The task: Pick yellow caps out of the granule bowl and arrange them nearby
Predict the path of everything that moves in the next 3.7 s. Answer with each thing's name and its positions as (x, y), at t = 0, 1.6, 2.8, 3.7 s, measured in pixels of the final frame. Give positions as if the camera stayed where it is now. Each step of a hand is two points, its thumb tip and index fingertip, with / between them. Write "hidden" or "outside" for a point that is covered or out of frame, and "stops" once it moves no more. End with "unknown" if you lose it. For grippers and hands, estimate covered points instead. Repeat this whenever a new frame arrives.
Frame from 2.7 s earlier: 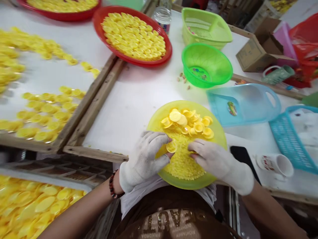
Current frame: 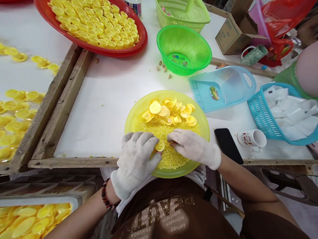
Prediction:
bunch of yellow caps: (16, 119) (16, 119) outside outside
left hand: (159, 149)/(158, 145) outside outside outside
right hand: (173, 143)/(168, 147) (111, 127)/(95, 119) outside outside

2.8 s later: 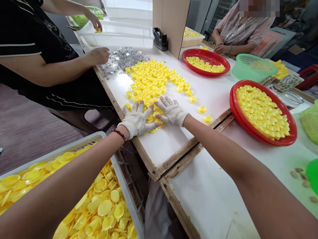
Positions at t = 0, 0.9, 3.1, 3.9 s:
bunch of yellow caps: (151, 116) (145, 106) hidden hidden
left hand: (157, 123)/(152, 106) (151, 110)/(145, 96) unknown
right hand: (156, 117)/(155, 102) (146, 104)/(148, 93) outside outside

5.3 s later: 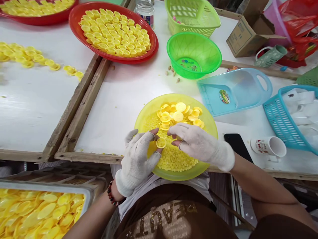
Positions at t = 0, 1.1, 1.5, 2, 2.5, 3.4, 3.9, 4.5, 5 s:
yellow cap: (161, 142) (124, 136) (155, 143) (71, 123) (23, 150) (33, 147) stops
yellow cap: hidden hidden hidden hidden (161, 130) (160, 144) (160, 143) (159, 142) (30, 119)
left hand: (158, 147)/(158, 132) (128, 142)/(122, 126) (151, 149)/(153, 133) (74, 129)/(63, 116) (52, 135)/(43, 125) (158, 148)/(160, 138) (158, 148)/(160, 134) (158, 147)/(159, 133) (40, 114)/(25, 109)
right hand: (174, 141)/(167, 140) (173, 133)/(172, 133) (165, 145)/(160, 147) (179, 127)/(177, 124) (167, 136)/(167, 124) (175, 149)/(169, 150) (179, 147)/(175, 149) (175, 140)/(169, 140) (169, 122)/(166, 126)

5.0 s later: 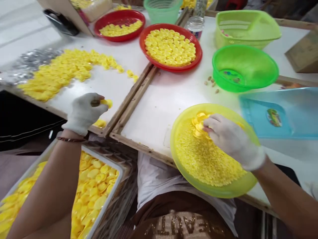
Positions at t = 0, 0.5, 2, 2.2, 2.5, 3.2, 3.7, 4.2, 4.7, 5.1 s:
yellow cap: (106, 104) hidden (107, 117) stops
yellow cap: (201, 126) (192, 148) (197, 145) (172, 123) (113, 96) (112, 105) (111, 111) stops
yellow cap: hidden hidden hidden hidden (197, 133) (193, 143) (194, 142) (197, 144) (147, 107) (114, 104)
right hand: (206, 128)/(202, 132) (212, 156)/(209, 150) (216, 151)/(210, 152) (213, 149)/(211, 152) (203, 136)/(201, 139) (206, 164)/(202, 157) (209, 146)/(200, 142) (211, 149)/(204, 151) (215, 156)/(210, 160) (207, 127)/(202, 126)

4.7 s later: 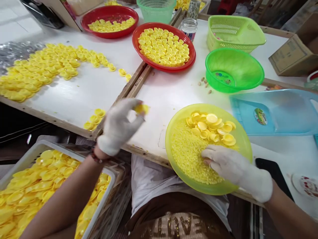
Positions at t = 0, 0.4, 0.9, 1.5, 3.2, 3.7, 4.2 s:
yellow cap: (142, 108) (105, 104) stops
yellow cap: hidden (198, 126) (192, 146) (189, 146) (160, 117) (132, 106) (112, 98)
yellow cap: hidden hidden hidden hidden hidden (205, 133) (188, 148)
left hand: (144, 112)/(141, 103) (112, 103)/(106, 102) (188, 143)/(188, 132) (186, 149)/(190, 143) (162, 121)/(161, 110) unknown
right hand: (209, 156)/(205, 160) (202, 127)/(197, 126) (204, 151)/(199, 156) (203, 158)/(198, 157) (212, 154)/(210, 159) (209, 133)/(211, 135) (206, 159)/(209, 155)

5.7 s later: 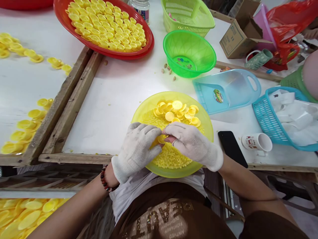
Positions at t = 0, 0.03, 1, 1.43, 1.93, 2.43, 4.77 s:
yellow cap: (162, 139) (162, 139) (146, 131) (26, 85) hidden hidden (41, 96)
yellow cap: hidden hidden hidden (173, 126) (160, 141) (160, 141) hidden
left hand: (160, 144)/(160, 137) (160, 143)/(160, 137) (146, 137)/(146, 124) (38, 88)/(20, 84) unknown
right hand: (172, 137)/(166, 140) (173, 136)/(166, 139) (183, 135)/(177, 133) (179, 127)/(178, 133) (178, 150)/(179, 145) (177, 145)/(173, 147) (177, 149)/(179, 145)

